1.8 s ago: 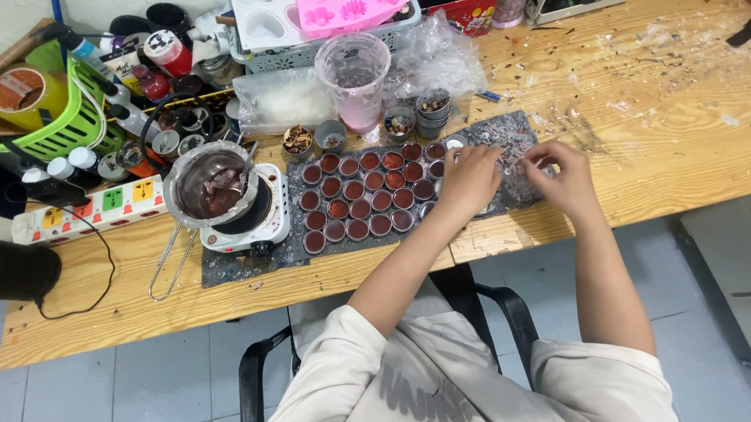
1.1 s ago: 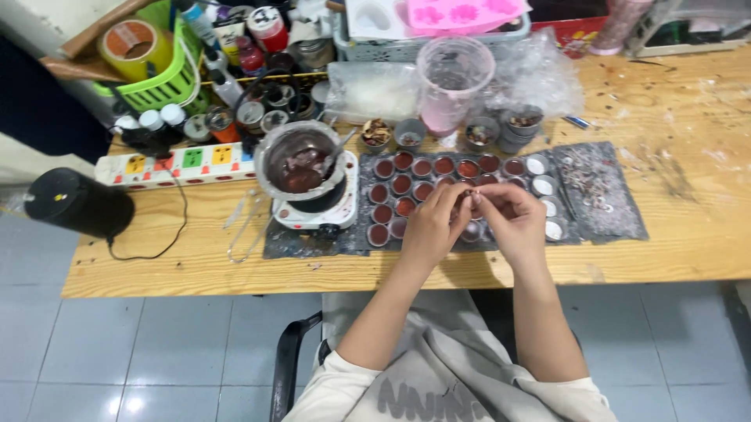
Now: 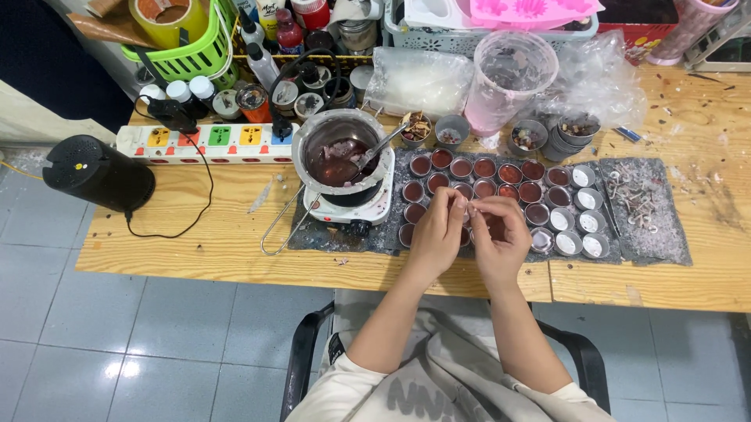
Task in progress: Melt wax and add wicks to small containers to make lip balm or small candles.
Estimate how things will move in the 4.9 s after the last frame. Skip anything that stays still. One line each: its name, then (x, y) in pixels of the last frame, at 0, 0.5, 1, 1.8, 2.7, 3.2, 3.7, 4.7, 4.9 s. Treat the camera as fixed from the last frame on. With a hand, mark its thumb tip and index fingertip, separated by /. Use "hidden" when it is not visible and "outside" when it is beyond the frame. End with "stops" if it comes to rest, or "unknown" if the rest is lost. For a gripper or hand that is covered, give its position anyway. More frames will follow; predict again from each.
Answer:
short candle wick with metal tab: (471, 206) (472, 211) (468, 220) (445, 211) (470, 209) (460, 212) stops
left hand: (458, 200)/(459, 201) (460, 205)/(461, 213) (454, 208)/(457, 221) (434, 198)/(446, 209) (469, 218)/(467, 208) (456, 221)/(456, 211) (454, 227)/(453, 208) (448, 220)/(445, 203) (448, 220)/(445, 203)
right hand: (473, 211)/(479, 205) (471, 216)/(471, 212) (472, 228)/(470, 224) (450, 238)/(450, 217) (476, 218)/(479, 212) (473, 218)/(472, 207) (462, 219)/(461, 208) stops

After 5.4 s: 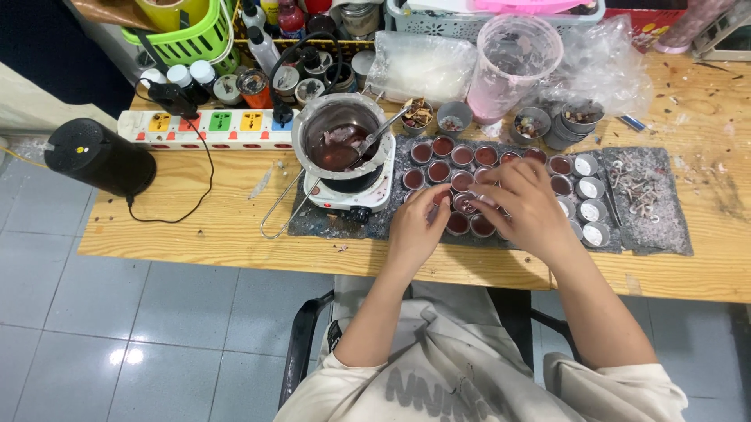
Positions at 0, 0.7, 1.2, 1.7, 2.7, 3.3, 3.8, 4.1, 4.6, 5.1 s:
short candle wick with metal tab: (465, 197) (474, 202) (478, 199) (487, 205) (480, 200) (476, 201) (468, 201) (463, 204) (462, 205) (500, 196)
left hand: (449, 201)/(448, 183) (457, 176)/(484, 166) (461, 187)/(486, 172) (480, 215)/(480, 203) (476, 210)/(475, 193) (473, 217)/(471, 193) (457, 216)/(462, 190) (443, 213)/(454, 196) (446, 217)/(456, 201) (486, 210)/(496, 197)
right hand: (476, 204)/(477, 190) (484, 214)/(488, 194) (486, 208)/(487, 197) (495, 211)/(493, 203) (488, 207)/(490, 195) (485, 208)/(486, 198) (480, 214)/(476, 206) (471, 224)/(464, 215) (468, 226)/(462, 217) (610, 193)/(614, 179)

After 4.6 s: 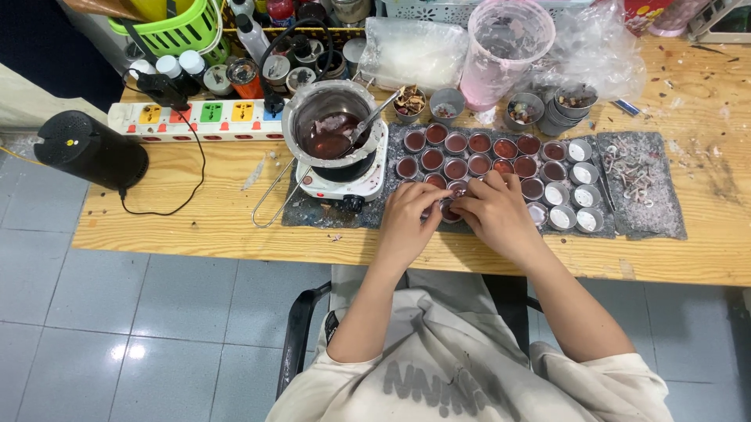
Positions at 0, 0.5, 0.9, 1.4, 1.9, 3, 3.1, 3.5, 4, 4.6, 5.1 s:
short candle wick with metal tab: (454, 195) (467, 186) stops
short candle wick with metal tab: hidden hidden hidden hidden (682, 185) (516, 193) (508, 194) (504, 187) (490, 185) (485, 191) (480, 192)
left hand: (439, 208)/(449, 192) (478, 200)/(488, 187) (621, 226)/(626, 207) (635, 224)/(632, 210) (635, 228)/(628, 212) (513, 187)/(510, 189) (505, 189)/(499, 191) (471, 178)/(478, 186) (475, 181)/(483, 200) (481, 188)/(477, 199) (472, 183)/(474, 200)
right hand: (460, 216)/(455, 208) (601, 180)/(605, 166) (670, 193)/(678, 185) (661, 198)/(670, 189) (685, 189)/(691, 177) (518, 202)/(526, 186) (511, 203)/(517, 188) (507, 198)/(509, 175) (498, 194)/(503, 184) (496, 196)/(495, 184) (493, 198)/(491, 187)

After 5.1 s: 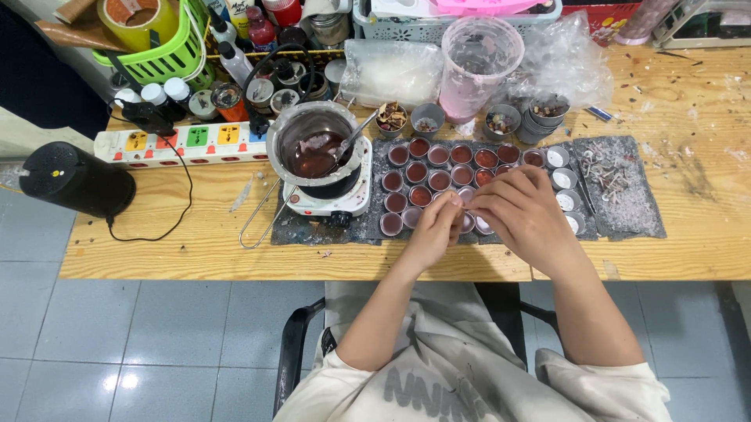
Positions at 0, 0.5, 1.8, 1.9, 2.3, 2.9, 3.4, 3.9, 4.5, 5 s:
short candle wick with metal tab: hidden hidden hidden hidden (423, 214) (440, 211) (449, 193) (460, 202) (462, 202) (444, 151)
left hand: (457, 198)/(459, 215) (449, 193)/(458, 210) (417, 190)/(430, 197) (417, 190)/(430, 197) (420, 193)/(434, 196) (430, 196)/(453, 180) (426, 193)/(446, 180) (453, 195)/(463, 207) (456, 194)/(463, 214) (413, 185)/(428, 193)
right hand: (477, 215)/(474, 205) (477, 211)/(473, 199) (478, 225)/(466, 217) (478, 225)/(466, 217) (473, 227)/(470, 219) (449, 214)/(448, 198) (457, 203)/(457, 191) (471, 208)/(468, 197) (477, 210)/(475, 198) (453, 158)/(451, 151)

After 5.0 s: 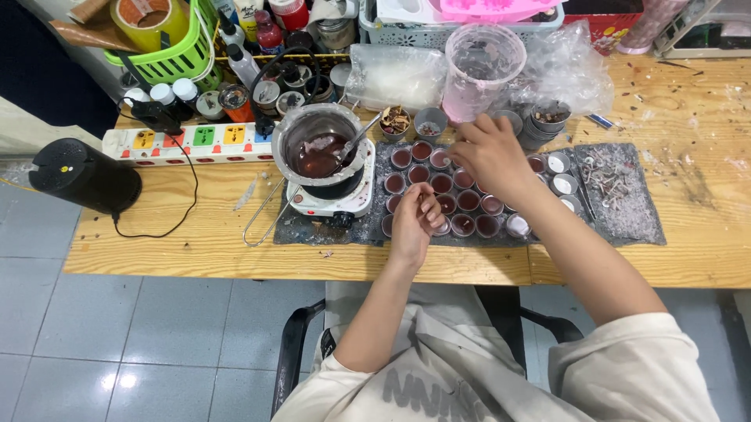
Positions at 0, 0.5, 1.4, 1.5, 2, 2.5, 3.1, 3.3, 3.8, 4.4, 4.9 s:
short candle wick with metal tab: hidden hidden (434, 205) (439, 206) (464, 214) (475, 209) (478, 199) (475, 197) (469, 191) (466, 192) (472, 196)
left hand: (415, 187)/(429, 194) (407, 191)/(421, 192) (429, 189)/(444, 168) (430, 190)/(447, 167) (462, 203)/(478, 195) (473, 211)/(473, 204) (477, 205)/(479, 193) (474, 202)/(474, 192) (468, 197)/(472, 187) (463, 202)/(466, 196) (474, 210)/(470, 192)
right hand: (455, 161)/(453, 154) (447, 154)/(443, 148) (442, 217)/(441, 201) (445, 220)/(445, 204) (474, 223)/(473, 213) (487, 213)/(488, 208) (492, 200)/(489, 196) (490, 199)/(485, 196) (484, 207)/(480, 190) (477, 213)/(488, 184) (481, 205)/(483, 196)

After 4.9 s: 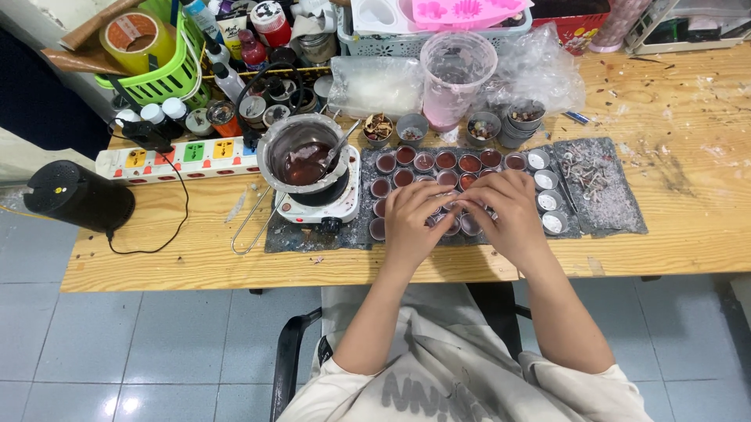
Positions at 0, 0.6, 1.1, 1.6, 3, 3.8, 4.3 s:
short candle wick with metal tab: hidden hidden hidden hidden (606, 188) (613, 186) (551, 210)
left hand: (457, 211)/(452, 193) (457, 213)/(453, 201) (450, 216)/(446, 191) (438, 212)/(441, 200) (612, 231)/(597, 203) (610, 209)/(591, 180) (544, 216)/(542, 205)
right hand: (463, 205)/(464, 197) (464, 209)/(463, 200) (463, 205)/(467, 197) (459, 204)/(460, 196) (611, 200)/(612, 185) (620, 188)/(620, 183) (556, 217)/(561, 208)

